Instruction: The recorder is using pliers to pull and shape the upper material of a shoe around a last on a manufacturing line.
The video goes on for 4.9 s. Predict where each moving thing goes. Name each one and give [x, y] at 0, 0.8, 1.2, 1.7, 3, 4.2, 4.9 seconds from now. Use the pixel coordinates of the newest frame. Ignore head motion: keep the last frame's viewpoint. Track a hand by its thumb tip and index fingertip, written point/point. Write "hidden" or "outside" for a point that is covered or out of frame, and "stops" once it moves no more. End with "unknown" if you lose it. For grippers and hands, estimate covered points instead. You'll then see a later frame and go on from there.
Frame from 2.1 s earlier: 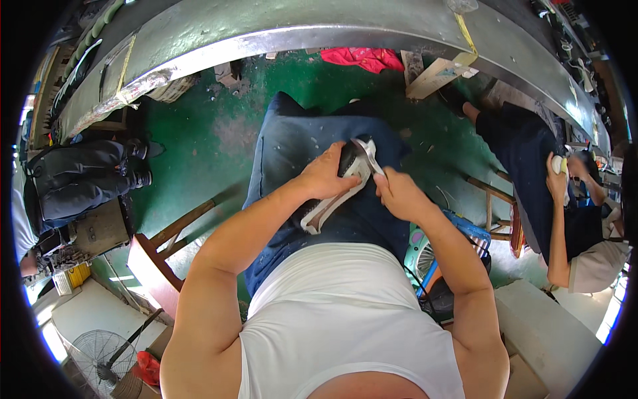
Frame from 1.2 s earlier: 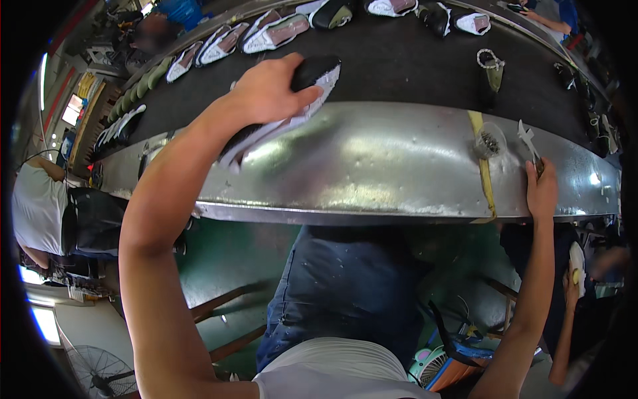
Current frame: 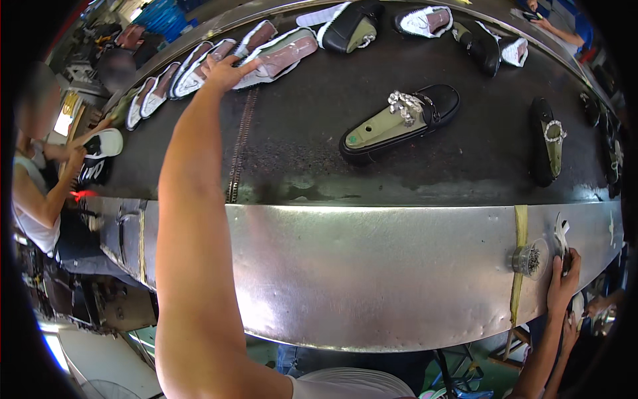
metal lasting pliers: [563, 244] [555, 225] [539, 294] [430, 381] [410, 362] [364, 380] [358, 387]
black loafer on a last: [279, 57] [223, 249] [223, 287] outside [355, 395] [338, 398] outside
black loafer on a last: [254, 41] [178, 230] [173, 273] [184, 312] stops
left hand: [261, 65]/[235, 57] [190, 266]/[179, 247] [219, 291]/[185, 246] outside/[331, 383] [387, 391]/[396, 363] [334, 377]/[335, 360] [334, 376]/[337, 358]
right hand: [561, 258]/[570, 250] [553, 244]/[564, 236] [527, 311]/[540, 296] outside/[417, 379] [393, 379]/[406, 362] [366, 389]/[370, 382] outside/[375, 395]

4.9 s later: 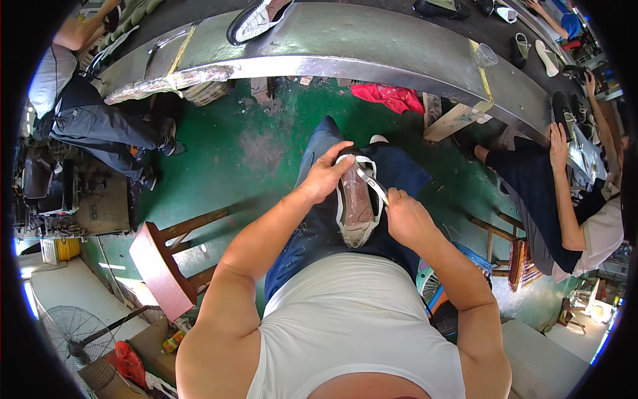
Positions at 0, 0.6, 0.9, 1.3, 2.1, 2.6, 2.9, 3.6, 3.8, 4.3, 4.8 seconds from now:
metal lasting pliers: [375, 187] [437, 166] [436, 168] [398, 172] [417, 165] [405, 189] [405, 195] [419, 203] [402, 231] [382, 227] [391, 218]
black loafer on a last: [357, 199] [385, 188] [391, 191] [378, 203] [385, 180] [379, 200] [378, 201] [376, 199] [381, 199] [378, 197] [384, 201]
left hand: [353, 160]/[354, 146] [379, 211]/[392, 155] [383, 218]/[402, 166] [376, 227]/[369, 174] [372, 173]/[365, 158] [365, 216]/[375, 196] [376, 214]/[363, 183] [374, 226]/[365, 192] [373, 234]/[357, 192] [372, 236]/[357, 190] [364, 206]/[368, 193]
right hand: [389, 208]/[393, 200] [415, 194]/[417, 176] [416, 194]/[415, 176] [389, 193]/[388, 178] [392, 187]/[398, 177] [394, 218]/[393, 199] [388, 220]/[394, 202] [407, 225]/[407, 211] [414, 246]/[410, 230] [398, 244]/[397, 235] [411, 237]/[415, 229]

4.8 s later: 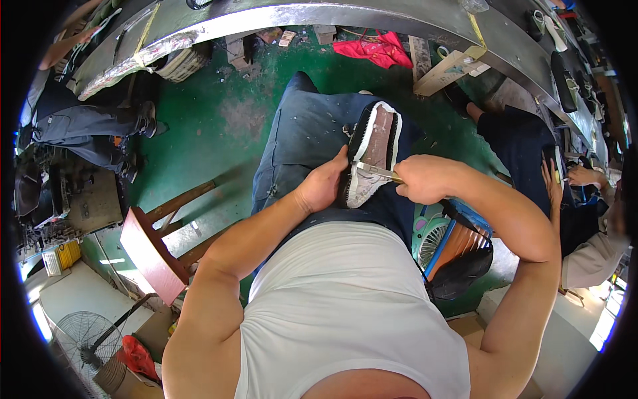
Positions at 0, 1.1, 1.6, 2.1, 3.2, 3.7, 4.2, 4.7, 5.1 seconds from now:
metal lasting pliers: [380, 173] [399, 141] [382, 130] [368, 166] [389, 164] [399, 159] [389, 157] [384, 159] [378, 159]
left hand: [348, 161]/[353, 147] [356, 157]/[361, 130] [354, 174]/[342, 147] [354, 178]/[336, 141] [356, 143]/[355, 143] [368, 157]/[366, 143] [349, 138]/[360, 134] [364, 146]/[354, 123] [360, 150]/[363, 122]
right hand: [403, 193]/[407, 185] [402, 164]/[408, 166] [387, 144]/[398, 148] [379, 181]/[388, 183] [396, 192]/[393, 187] [413, 189]/[414, 186] [401, 180]/[408, 177] [385, 180]/[379, 180] [376, 180]/[372, 178]

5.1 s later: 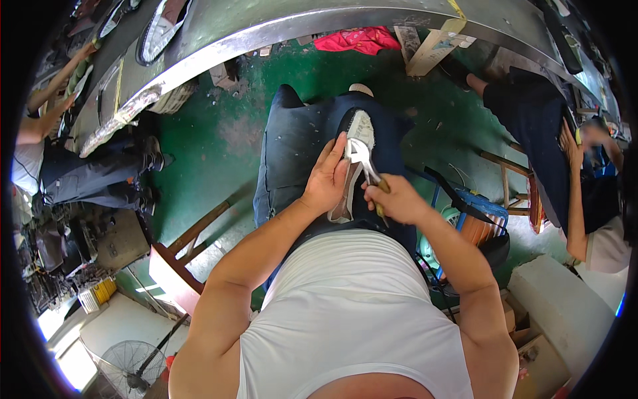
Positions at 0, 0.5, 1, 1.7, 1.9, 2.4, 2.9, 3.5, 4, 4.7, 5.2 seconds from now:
metal lasting pliers: [368, 168] [362, 166] [364, 165] [378, 134] [376, 140] [369, 154] [388, 151] [373, 209] [369, 186] [388, 169] [394, 167]
black loafer on a last: [351, 166] [351, 163] [349, 163] [354, 167] [354, 168] [355, 165] [351, 167] [359, 165] [356, 162] outside outside
left hand: [346, 163]/[342, 134] [340, 162]/[338, 134] [341, 161]/[340, 135] [351, 163]/[361, 143] [354, 167]/[363, 142] [355, 161]/[335, 135] [354, 162]/[340, 137] [355, 170]/[343, 140] [350, 201]/[332, 155] outside outside
right hand: [368, 190]/[365, 188] [360, 191]/[363, 193] [363, 186]/[367, 194] [382, 152]/[393, 163] [382, 151]/[392, 165] [377, 168]/[391, 166] [390, 173]/[397, 181] [388, 219]/[394, 209] [379, 200]/[390, 199] [390, 182]/[385, 192] [394, 178]/[387, 190]

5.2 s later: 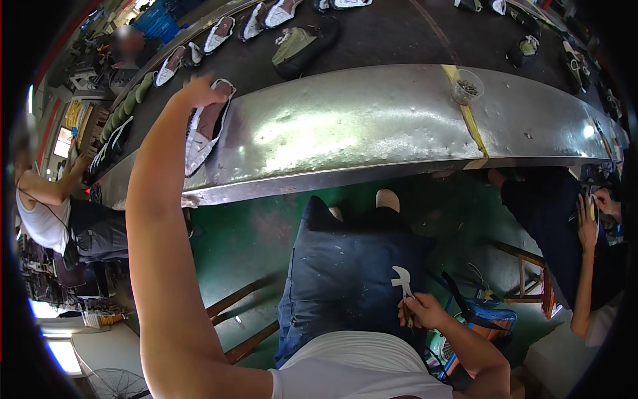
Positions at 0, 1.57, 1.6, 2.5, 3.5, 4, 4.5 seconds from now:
metal lasting pliers: [406, 289] hidden hidden [287, 123] [287, 123] [309, 169] [359, 351]
black loafer on a last: [304, 46] [335, 37] [333, 39] [286, 142] [335, 39] [350, 40] [350, 40]
black loafer on a last: [207, 125] [334, 271] [326, 269] [327, 250] [327, 250] [356, 272] [346, 296]
left hand: [216, 88]/[208, 67] [317, 252]/[321, 238] [310, 245]/[314, 227] [193, 124]/[223, 77] [300, 210]/[298, 196] [365, 239]/[357, 220] [348, 264]/[348, 236]
right hand: [405, 299]/[398, 308] [298, 74]/[337, 40] [297, 71]/[337, 39] [235, 166]/[228, 126] [312, 42]/[321, 22] [412, 163]/[421, 126] [400, 312]/[396, 306]

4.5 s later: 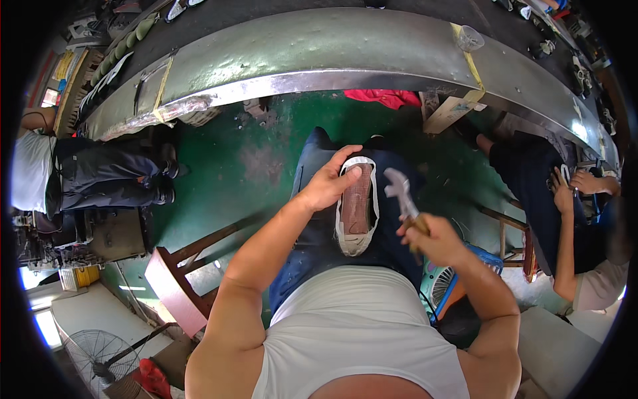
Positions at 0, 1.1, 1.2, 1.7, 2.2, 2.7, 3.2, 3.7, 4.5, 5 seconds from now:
metal lasting pliers: [406, 204] [407, 192] [403, 188] [395, 185] [385, 185] [377, 151] [391, 191] [384, 231] [375, 232] [366, 228]
black loafer on a last: [356, 204] [364, 208] [365, 206] [365, 209] [360, 208] [363, 209] [367, 207] stops
left hand: [361, 170]/[361, 149] [371, 176]/[374, 154] [371, 177]/[374, 154] [372, 180]/[373, 156] [362, 172]/[366, 157] [365, 173]/[367, 161] [354, 217]/[361, 186] [364, 239]/[353, 201] [365, 240]/[351, 198] [342, 195]/[354, 198]
right hand: [409, 225]/[404, 222] [404, 220]/[395, 220] [401, 217]/[392, 217] [401, 214]/[394, 213] [388, 213]/[391, 209] [387, 193]/[393, 203] [380, 220]/[393, 212] [411, 238]/[405, 215] [407, 239]/[399, 215] [393, 242]/[396, 232]

